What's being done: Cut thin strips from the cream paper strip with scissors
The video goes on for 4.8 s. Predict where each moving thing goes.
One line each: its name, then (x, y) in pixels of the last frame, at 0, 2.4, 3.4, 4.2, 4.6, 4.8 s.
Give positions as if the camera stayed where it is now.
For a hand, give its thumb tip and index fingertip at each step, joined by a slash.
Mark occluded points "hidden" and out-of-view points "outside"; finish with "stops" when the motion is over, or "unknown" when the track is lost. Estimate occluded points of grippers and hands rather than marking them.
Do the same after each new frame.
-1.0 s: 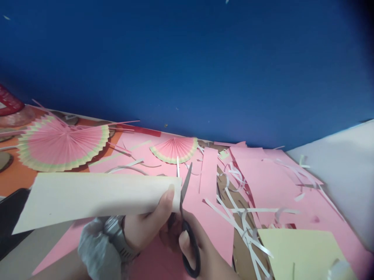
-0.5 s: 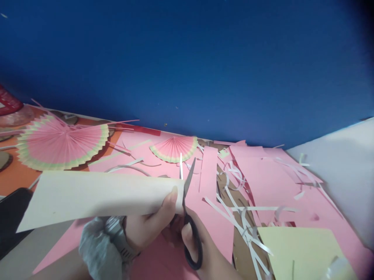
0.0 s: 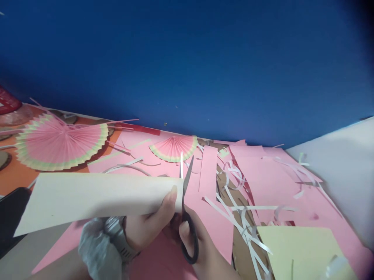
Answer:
cream paper strip: (100, 197) (109, 189) (98, 182) (102, 177) (104, 174) (94, 175)
black-handled scissors: (183, 205) (176, 200) (197, 202) (197, 194) (200, 198) (230, 204)
left hand: (175, 192)/(179, 209) (171, 186)/(171, 202) (181, 181)/(182, 194) (179, 180)/(184, 180) (177, 173)/(181, 176) (172, 169)/(177, 180)
right hand: (181, 220)/(165, 204) (177, 212)/(184, 181) (216, 221)/(171, 239) (215, 205)/(179, 229) (216, 216)/(175, 228) (215, 201)/(188, 193)

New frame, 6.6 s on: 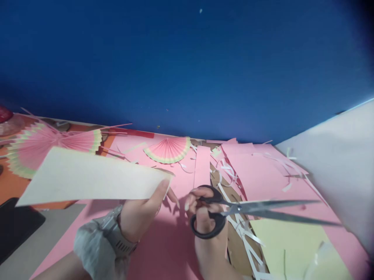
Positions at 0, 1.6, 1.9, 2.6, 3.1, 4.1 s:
cream paper strip: (96, 177) (160, 128) (166, 138) (169, 129) (165, 139) (163, 132)
black-handled scissors: (233, 209) (173, 204) (173, 204) (174, 205) (175, 207) (174, 209)
left hand: (171, 181)/(176, 205) (163, 179)/(165, 201) (170, 183)/(166, 210) (167, 185)/(163, 215) (170, 187)/(165, 219) (162, 190)/(161, 217)
right hand: (193, 198)/(192, 195) (174, 218)/(154, 228) (168, 218)/(158, 216) (173, 220)/(157, 225) (173, 228)/(162, 236) (174, 234)/(168, 236)

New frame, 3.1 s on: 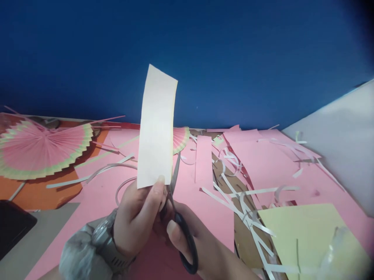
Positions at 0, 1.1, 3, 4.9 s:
cream paper strip: (157, 127) (155, 119) hidden (150, 122)
left hand: (166, 180)/(162, 215) (158, 183)/(157, 213) unknown
right hand: (168, 226)/(158, 234) (169, 234)/(165, 234) (163, 229)/(163, 233) (160, 223)/(162, 235)

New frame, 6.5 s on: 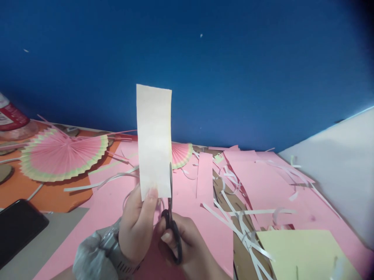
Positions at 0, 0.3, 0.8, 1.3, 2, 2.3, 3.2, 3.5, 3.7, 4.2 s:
cream paper strip: (154, 142) (154, 143) (154, 143) (158, 144) (160, 146) (162, 146) (163, 147) stops
left hand: (154, 184)/(156, 205) (154, 184)/(157, 203) (155, 184)/(155, 205) (156, 186)/(155, 207) (158, 189)/(160, 206) (159, 192)/(159, 207) (158, 192)/(158, 208) (159, 191)/(157, 211) (161, 192)/(159, 212) (159, 190)/(158, 212)

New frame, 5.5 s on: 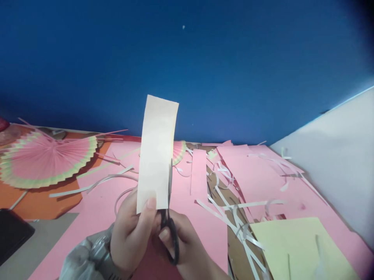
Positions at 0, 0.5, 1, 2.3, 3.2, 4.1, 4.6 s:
cream paper strip: (157, 153) (155, 155) (154, 156) (154, 156) (155, 164) (159, 169) (158, 169)
left hand: (152, 194)/(150, 219) (152, 193)/(150, 219) (152, 194)/(152, 219) (153, 194)/(152, 220) (150, 186)/(153, 208) (154, 191)/(157, 207) (153, 190)/(157, 208)
right hand: (162, 229)/(158, 240) (161, 229)/(159, 239) (161, 228)/(160, 241) (160, 226)/(154, 241) (163, 224)/(158, 244) stops

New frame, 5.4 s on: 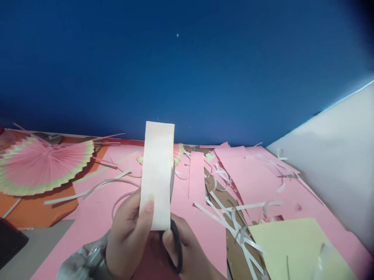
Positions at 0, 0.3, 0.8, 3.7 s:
cream paper strip: (157, 175) (160, 177) (158, 176) (164, 182)
black-handled scissors: (171, 211) (176, 205) (173, 208) hidden
left hand: (151, 196)/(160, 207) (158, 197)/(166, 206) (156, 195)/(162, 209) (163, 204)/(166, 184)
right hand: (168, 230)/(156, 242) (182, 217)/(165, 254) (183, 224)/(159, 247) unknown

